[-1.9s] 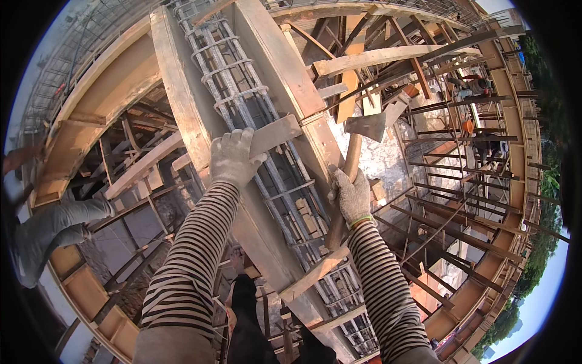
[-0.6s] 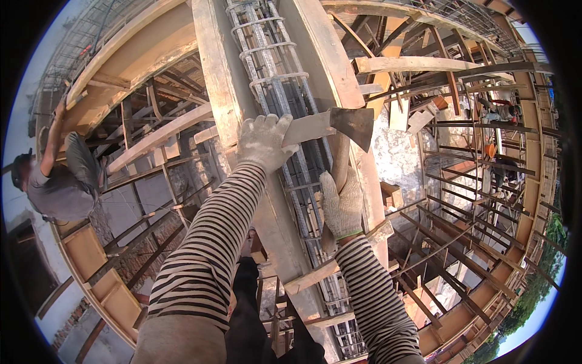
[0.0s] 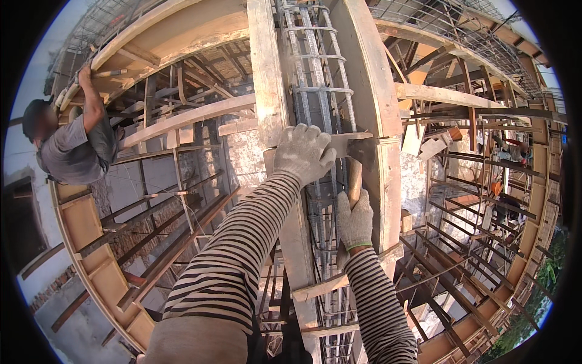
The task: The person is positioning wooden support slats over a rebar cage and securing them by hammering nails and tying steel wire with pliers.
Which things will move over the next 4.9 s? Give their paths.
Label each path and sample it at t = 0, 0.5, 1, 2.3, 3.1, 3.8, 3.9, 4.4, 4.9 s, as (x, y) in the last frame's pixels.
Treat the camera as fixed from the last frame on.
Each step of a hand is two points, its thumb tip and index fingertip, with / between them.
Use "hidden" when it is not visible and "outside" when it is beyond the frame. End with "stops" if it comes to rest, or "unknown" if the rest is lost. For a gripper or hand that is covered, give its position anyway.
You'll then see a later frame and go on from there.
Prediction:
hatchet with wooden handle: (354, 187) (345, 182) (388, 258) (335, 223) (319, 185) (348, 185) (353, 189) (370, 319) (334, 315)
short brown wooden slat: (323, 146) (322, 148) (325, 148) (321, 146) (324, 145) (323, 147) (321, 147) (331, 137) (331, 146)
left hand: (327, 154)/(321, 140) (320, 150)/(319, 143) (328, 154)/(322, 131) (326, 161)/(315, 131) (325, 162)/(316, 134) (327, 161)/(324, 129) (326, 161)/(323, 131) (322, 149)/(317, 116) (318, 149)/(304, 116)
right hand: (342, 193)/(353, 194) (336, 189)/(348, 189) (372, 261)/(375, 265) (334, 217)/(320, 222) (354, 170)/(337, 164) (341, 195)/(354, 197) (345, 203)/(358, 204) (360, 324)/(372, 320) (328, 319)/(342, 315)

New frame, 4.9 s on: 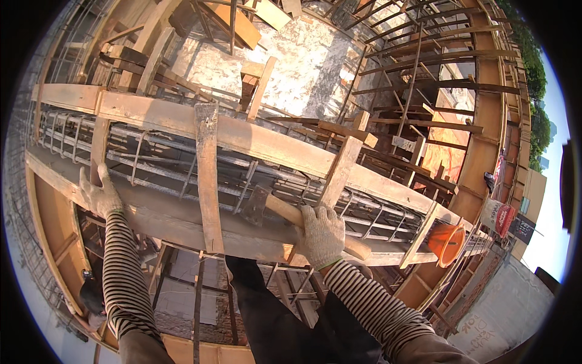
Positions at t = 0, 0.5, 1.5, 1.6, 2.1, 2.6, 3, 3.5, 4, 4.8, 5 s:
hatchet with wooden handle: (298, 218) (321, 228) hidden hidden hidden (297, 220) stops
long pale wooden slat: (208, 177) (208, 177) (208, 177) (208, 177) (208, 177) (208, 177) (210, 177) (144, 180) (76, 203) (73, 134) (77, 135)
left hand: (102, 164)/(82, 166) (345, 195)/(336, 163) (341, 160)/(329, 140) (341, 158)/(327, 139) (346, 165)/(330, 152) (362, 176)/(344, 160) (240, 182)/(193, 175) (160, 192)/(169, 170) (75, 194)/(82, 190) (81, 127)/(65, 123) (87, 130)/(76, 126)
right hand: (299, 228)/(305, 210) (330, 236)/(345, 217) (399, 237)/(404, 238) (400, 237)/(404, 237) (402, 236)/(407, 237) (396, 240)/(408, 242) (408, 235)/(415, 239) (254, 129)/(273, 104) (236, 130)/(266, 115) (245, 135)/(268, 121) (243, 135)/(266, 123)

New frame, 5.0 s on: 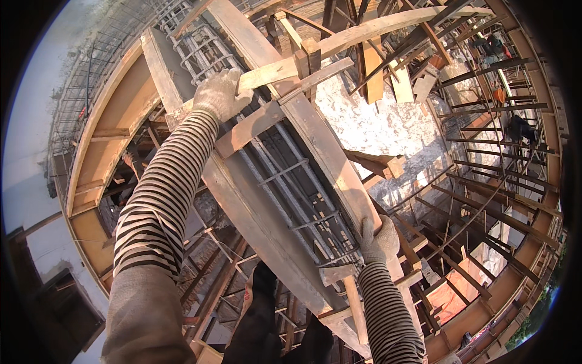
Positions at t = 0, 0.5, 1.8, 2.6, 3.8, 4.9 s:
hatchet with wooden handle: (352, 296) (352, 296) (314, 122) (339, 147) (280, 107) (351, 161)
long pale wooden slat: (235, 87) (233, 66) (271, 88) (266, 86) (266, 92) (265, 91)
left hand: (249, 94)/(237, 76) (255, 96)/(241, 80) (254, 97)/(249, 89) (244, 96)/(242, 85) (241, 110)/(234, 97) (255, 90)/(255, 83)
right hand: (365, 219)/(381, 220) (381, 236)/(399, 226) (310, 86)/(307, 95) (330, 130)/(336, 138) (274, 111)/(293, 104) (343, 149)/(352, 152)

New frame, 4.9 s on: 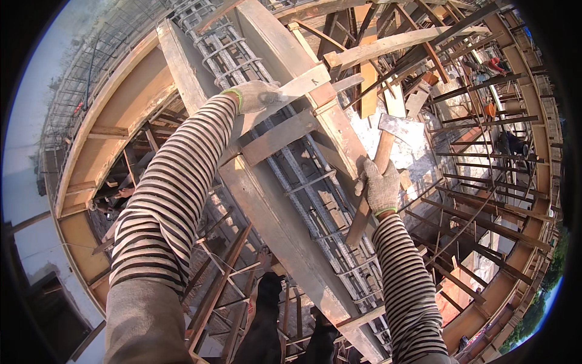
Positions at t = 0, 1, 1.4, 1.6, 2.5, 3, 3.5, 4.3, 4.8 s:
long pale wooden slat: (273, 100) (200, 79) (208, 73) (235, 93) (230, 81) (252, 81) (260, 81) (272, 80) (266, 77)
left hand: (291, 96)/(285, 90) (234, 71)/(235, 64) (222, 81)/(214, 67) (244, 105)/(230, 76) (250, 98)/(233, 71) (261, 94)/(253, 64) (275, 103)/(275, 80) (277, 94)/(269, 66) (275, 91)/(264, 66)

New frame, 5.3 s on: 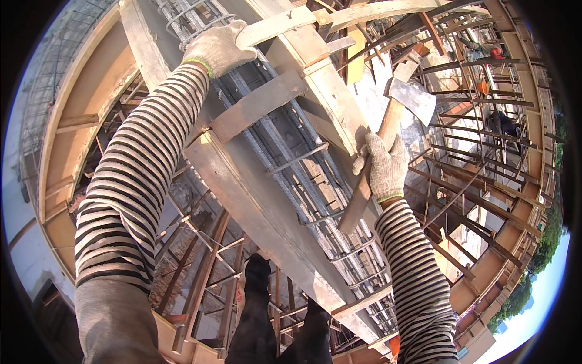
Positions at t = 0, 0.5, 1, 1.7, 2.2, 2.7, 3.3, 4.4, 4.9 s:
hatchet with wooden handle: (384, 146) (376, 146) (346, 132) (322, 218) (317, 221) (288, 168) (288, 168) (297, 234) (332, 234)
long pale wooden slat: (246, 38) (243, 41) (244, 42) (247, 38) hidden hidden (217, 24) (211, 24) hidden
left hand: (251, 52)/(239, 26) (248, 53)/(239, 37) (253, 54)/(246, 39) (245, 49)/(236, 35) unknown
right hand: (368, 135)/(371, 137) (361, 134)/(366, 137) (326, 148)/(339, 137) (309, 237)/(322, 226) (307, 249)/(328, 235) (353, 332)/(356, 332) (301, 184)/(271, 191) (303, 294)/(300, 286) (337, 265)/(354, 250)

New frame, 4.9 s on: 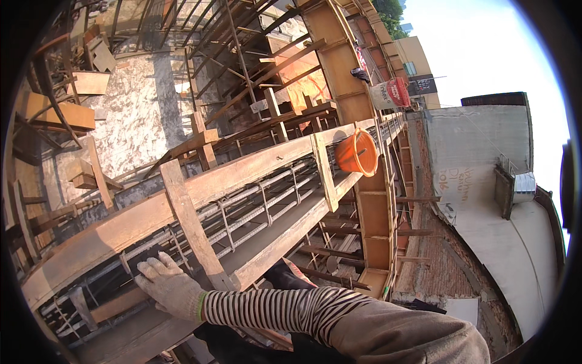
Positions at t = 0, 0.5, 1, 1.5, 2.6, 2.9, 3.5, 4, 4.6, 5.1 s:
right hand: (156, 298)/(140, 276) (244, 253)/(257, 229) (271, 231)/(274, 217) (314, 193)/(313, 192) (312, 193)/(305, 196) (310, 193)/(303, 196) (309, 201)/(309, 202) (312, 199)/(309, 200) (316, 201)/(314, 195) (374, 161)/(376, 162)

